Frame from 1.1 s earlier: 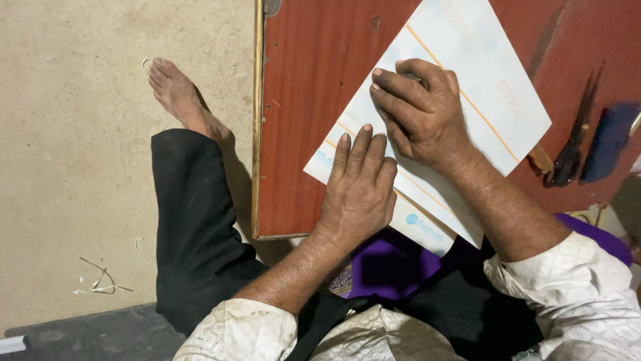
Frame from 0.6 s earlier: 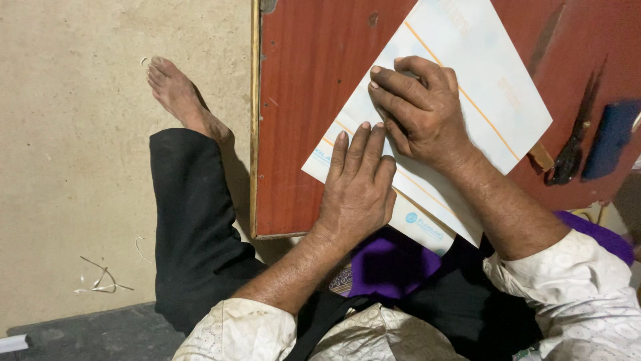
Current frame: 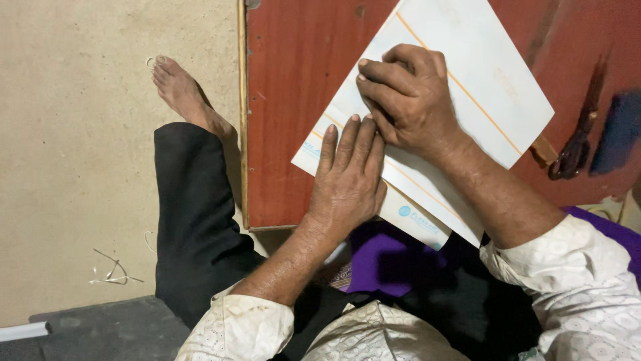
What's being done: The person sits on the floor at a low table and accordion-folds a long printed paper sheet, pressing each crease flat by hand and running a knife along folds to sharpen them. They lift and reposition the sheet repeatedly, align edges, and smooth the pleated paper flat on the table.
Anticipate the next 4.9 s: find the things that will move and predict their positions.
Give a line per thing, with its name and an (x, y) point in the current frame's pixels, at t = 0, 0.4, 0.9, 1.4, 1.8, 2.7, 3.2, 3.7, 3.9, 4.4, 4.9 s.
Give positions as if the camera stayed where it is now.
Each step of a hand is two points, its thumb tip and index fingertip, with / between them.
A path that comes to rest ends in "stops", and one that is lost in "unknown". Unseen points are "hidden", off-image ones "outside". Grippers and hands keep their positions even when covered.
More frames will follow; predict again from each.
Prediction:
white printed paper sheet with orange lines: (431, 115) (426, 120) (419, 121) (424, 99) (413, 71) (417, 69) (424, 72) (392, 65) (384, 62) (395, 79) (402, 77)
knife with wooden handle: (542, 148) (542, 148) (542, 148) (542, 148) (542, 148) (542, 148) (542, 148) (542, 148) (509, 124) (504, 126) (503, 127)
left hand: (380, 176)/(376, 132) (377, 169)/(368, 131) (360, 160)/(370, 126) (356, 113)/(341, 71) (343, 106)/(357, 65) (391, 152)/(407, 105) (396, 151)/(408, 101) (374, 138)/(387, 123) (378, 143)/(379, 105) (345, 166)/(377, 111) (388, 150)/(391, 104)
right hand: (361, 97)/(360, 84) (397, 131)/(398, 122) (471, 202)/(470, 192) (432, 232)/(434, 221) (399, 224)/(398, 202) (380, 240)/(383, 204) (391, 235)/(390, 209) (508, 159)/(527, 149) (485, 144)/(512, 130) (476, 156)/(502, 138) (512, 99)/(546, 81)

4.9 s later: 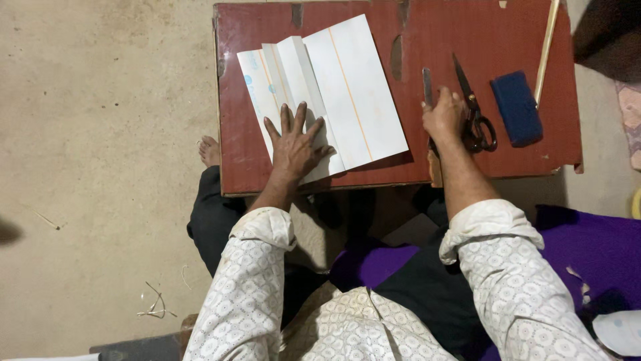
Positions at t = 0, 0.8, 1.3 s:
knife with wooden handle: (430, 125) (419, 86) (412, 85)
right hand: (423, 103)/(441, 84) (421, 97)/(425, 79) (415, 96)/(420, 80)

